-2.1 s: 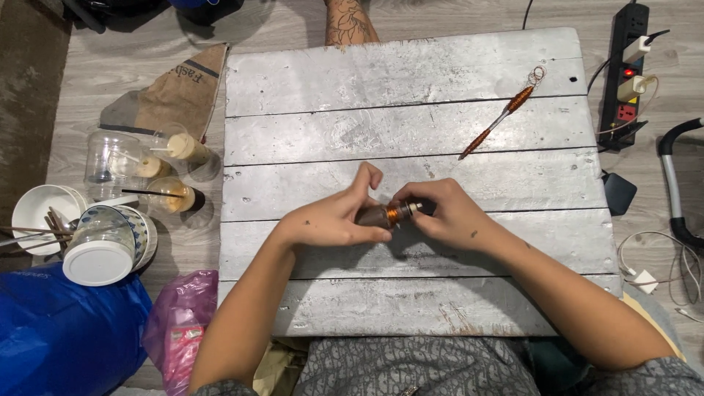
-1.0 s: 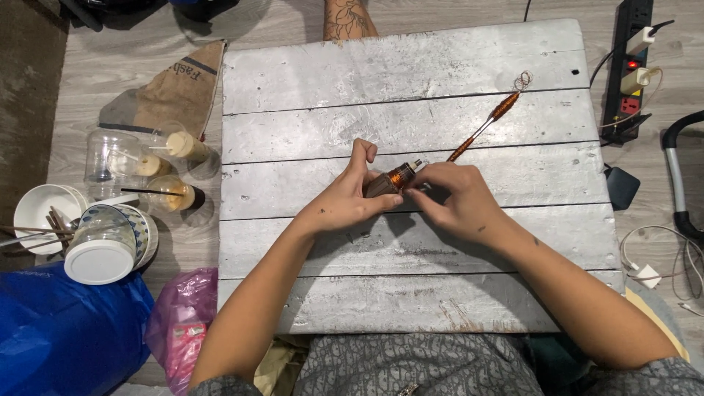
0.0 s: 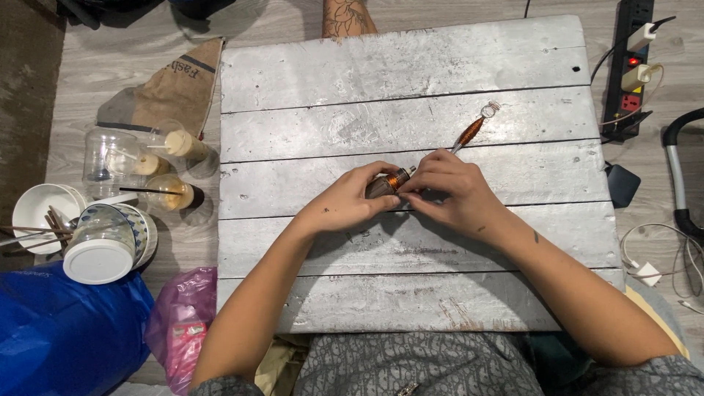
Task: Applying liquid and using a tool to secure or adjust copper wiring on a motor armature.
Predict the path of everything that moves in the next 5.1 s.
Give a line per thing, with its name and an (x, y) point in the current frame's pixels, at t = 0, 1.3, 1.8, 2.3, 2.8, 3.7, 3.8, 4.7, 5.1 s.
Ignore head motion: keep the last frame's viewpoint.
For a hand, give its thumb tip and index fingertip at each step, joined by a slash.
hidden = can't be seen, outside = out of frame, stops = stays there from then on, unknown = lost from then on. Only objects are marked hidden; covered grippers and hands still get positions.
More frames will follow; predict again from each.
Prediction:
dark-handled screwdriver-like tool with copper winding: (385, 186) (294, 143) (221, 137) (242, 140) (359, 169) (384, 210) (381, 204) (379, 203) (392, 215)
pen wrapped in copper wire: (451, 152) (478, 122) (519, 98) (513, 102) (515, 107) (515, 107) (515, 107) (515, 107) (516, 113)
left hand: (394, 202)/(396, 177) (301, 125)/(307, 125) (224, 111)/(231, 115) (254, 117)/(255, 125) (374, 178)/(376, 177) (395, 225)/(385, 191) (393, 221)/(380, 184) (388, 222)/(380, 181) (401, 237)/(390, 201)
right hand: (408, 194)/(406, 192) (469, 117)/(471, 114) (514, 100)/(511, 95) (507, 106)/(513, 91) (387, 192)/(385, 185) (400, 199)/(391, 192) (400, 199)/(392, 194) (407, 200)/(400, 195) (409, 189)/(408, 186)

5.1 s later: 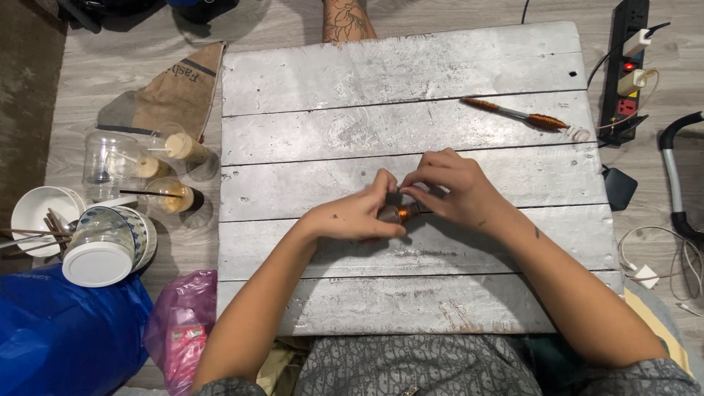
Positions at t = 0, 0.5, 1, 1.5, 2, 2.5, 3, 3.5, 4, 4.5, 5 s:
dark-handled screwdriver-like tool with copper winding: (392, 216) (379, 186) (377, 185) (392, 219) (380, 185) (381, 190) (387, 218) (384, 188) (376, 170) (349, 160) (290, 147)
pen wrapped in copper wire: (514, 113) (511, 124) (511, 124) (502, 139) (479, 148) (478, 150) (447, 165) (445, 170) (430, 173) (450, 148) (475, 122)
left hand: (401, 237)/(390, 201) (389, 199)/(374, 164) (389, 201)/(375, 162) (401, 235)/(390, 199) (392, 196)/(387, 161) (397, 201)/(383, 168) (395, 235)/(388, 204) (398, 203)/(401, 185) (388, 175)/(393, 177) (368, 166)/(368, 168) (311, 151)/(315, 154)
right hand: (408, 190)/(407, 186) (402, 196)/(399, 193) (405, 191)/(400, 188) (411, 181)/(409, 179) (405, 192)/(405, 190) (405, 189)/(409, 192) (412, 186)/(403, 183) (407, 196)/(405, 192) (426, 190)/(425, 172) (457, 151)/(445, 145) (491, 113)/(477, 119)

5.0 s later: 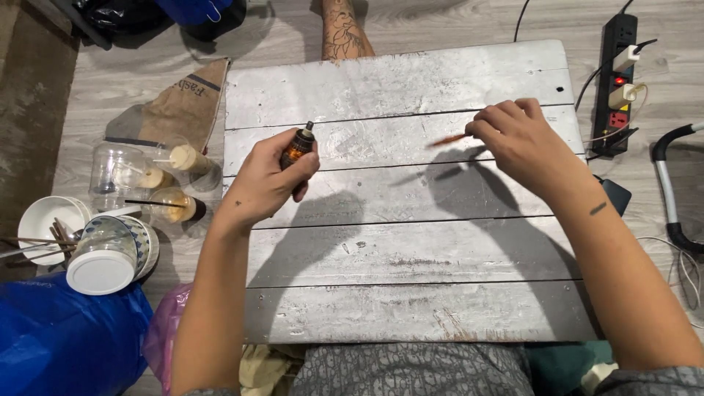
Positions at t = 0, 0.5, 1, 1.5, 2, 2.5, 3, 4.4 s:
dark-handled screwdriver-like tool with copper winding: (296, 152) (283, 189) (270, 203) (281, 218) (348, 196) (374, 195) (388, 235) (391, 221)
pen wrapped in copper wire: (473, 133) (481, 111) (480, 101) (477, 97) stops
left hand: (316, 156)/(319, 159) (306, 192)/(300, 199) (293, 205)/(288, 209) (303, 221)/(296, 223) (368, 203)/(363, 207) (394, 211)/(394, 177) (405, 255)/(396, 214) (401, 241)/(397, 197)
right hand: (488, 125)/(475, 130) (492, 118)/(478, 109) (497, 106)/(480, 95) (489, 98)/(471, 90) (458, 115)/(447, 106) (405, 196)/(404, 198) (406, 202)/(402, 200) (410, 197)/(408, 197)

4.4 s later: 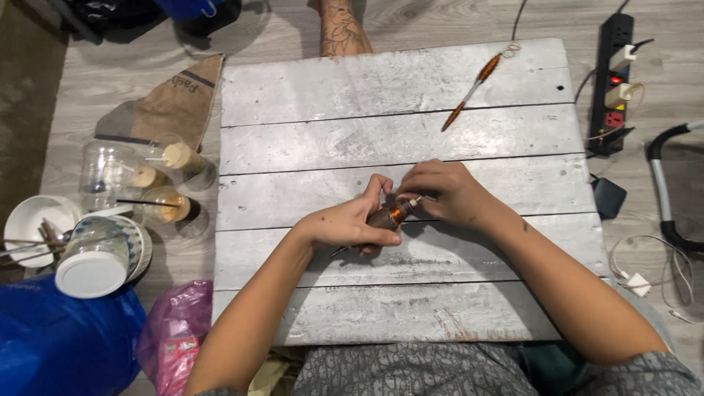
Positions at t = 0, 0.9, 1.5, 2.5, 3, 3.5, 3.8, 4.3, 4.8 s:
dark-handled screwdriver-like tool with copper winding: (385, 219) (381, 200) (373, 195) (377, 188) (381, 185) (384, 190) (385, 191) (381, 181) (381, 189)
pen wrapped in copper wire: (471, 92) (460, 111) (456, 125) (456, 132) stops
left hand: (396, 239)/(391, 195) (394, 218)/(376, 180) (389, 198)/(375, 168) (393, 197)/(386, 184) (391, 193)/(385, 171) (399, 197)/(392, 175) (399, 200)/(394, 174) (390, 191)/(386, 164) (391, 198)/(386, 174)
right hand: (404, 195)/(402, 194) (401, 199)/(399, 195) (397, 184)/(396, 186) (401, 176)/(408, 187) (407, 173)/(412, 178) (414, 169)/(421, 166) (432, 153)/(425, 146) (438, 165)/(408, 142) (410, 190)/(393, 151)

